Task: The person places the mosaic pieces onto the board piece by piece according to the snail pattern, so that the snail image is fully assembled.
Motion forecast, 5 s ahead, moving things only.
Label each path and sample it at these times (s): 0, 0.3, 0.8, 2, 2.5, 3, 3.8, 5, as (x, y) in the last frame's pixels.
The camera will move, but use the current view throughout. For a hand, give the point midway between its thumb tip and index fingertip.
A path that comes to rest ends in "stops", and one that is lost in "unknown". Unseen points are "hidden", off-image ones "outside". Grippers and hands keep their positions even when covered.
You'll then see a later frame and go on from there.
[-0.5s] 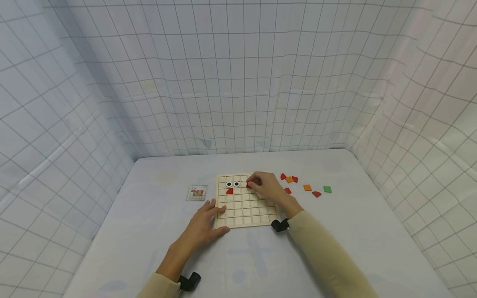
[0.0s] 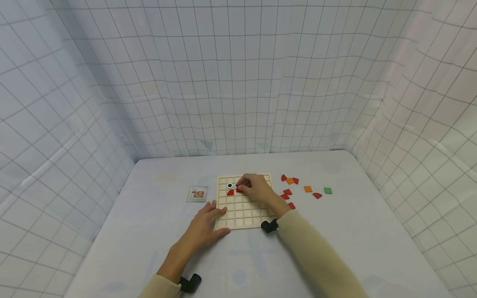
right hand: (230, 186) (229, 187) (228, 189) (231, 194) (233, 195) (237, 194) (250, 194) (278, 212)

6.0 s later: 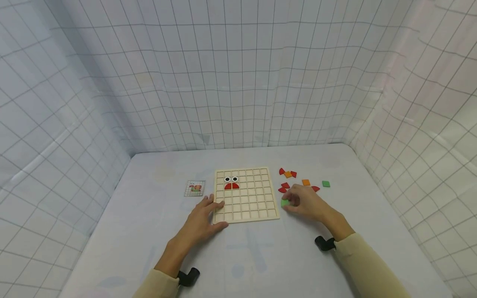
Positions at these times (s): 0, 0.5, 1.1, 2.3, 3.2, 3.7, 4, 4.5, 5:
green square tile: (285, 203) (281, 198) (275, 192) (241, 193) (235, 191) stops
right hand: (277, 205) (270, 199) (266, 191) (233, 193) (228, 194) (229, 194) (233, 193) (244, 193) (255, 193)

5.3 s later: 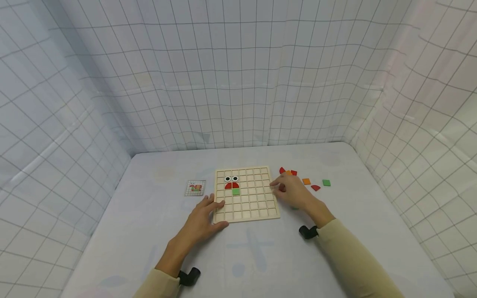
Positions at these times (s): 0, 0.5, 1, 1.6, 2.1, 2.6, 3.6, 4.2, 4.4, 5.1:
red quarter-circle tile: hidden (283, 189) (282, 190) (282, 190) (283, 189) (281, 190) (273, 189) (261, 193) (254, 194) (239, 199)
right hand: (265, 190) (274, 191) (274, 191) (274, 191) (274, 191) (272, 191) (265, 192) (252, 195) (246, 197) (230, 202)

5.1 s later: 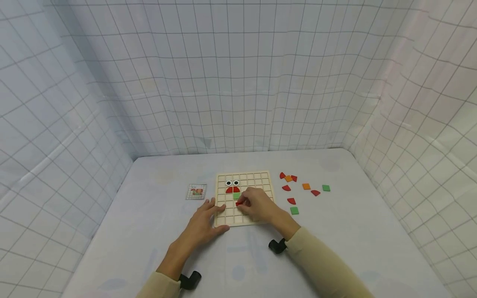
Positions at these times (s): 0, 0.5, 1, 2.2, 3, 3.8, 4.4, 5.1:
right hand: (230, 206) (229, 205) (228, 204) (249, 201) (271, 200) (283, 197) (283, 209) (284, 211)

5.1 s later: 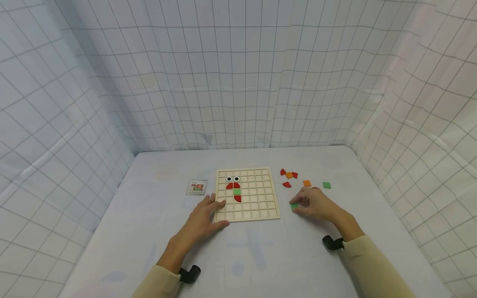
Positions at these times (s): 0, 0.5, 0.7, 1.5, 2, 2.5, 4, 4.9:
green square tile: (294, 206) (294, 206) (292, 205) (276, 194) (258, 195) (248, 199) stops
right hand: (285, 208) (284, 207) (283, 206) (266, 197) (249, 197) (240, 201) (240, 201) (268, 190)

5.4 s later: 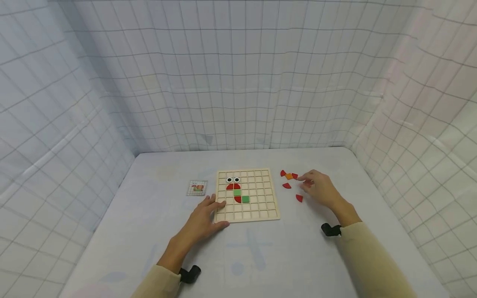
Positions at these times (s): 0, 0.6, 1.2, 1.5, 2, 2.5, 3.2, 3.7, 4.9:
green square tile: (326, 186) (326, 186) (326, 186) (327, 186) (326, 186) (327, 186) (321, 178) (298, 179) (256, 199)
right hand: (291, 184) (311, 179) (316, 187) (316, 187) (316, 187) (317, 187) (312, 179) (289, 183) (247, 201)

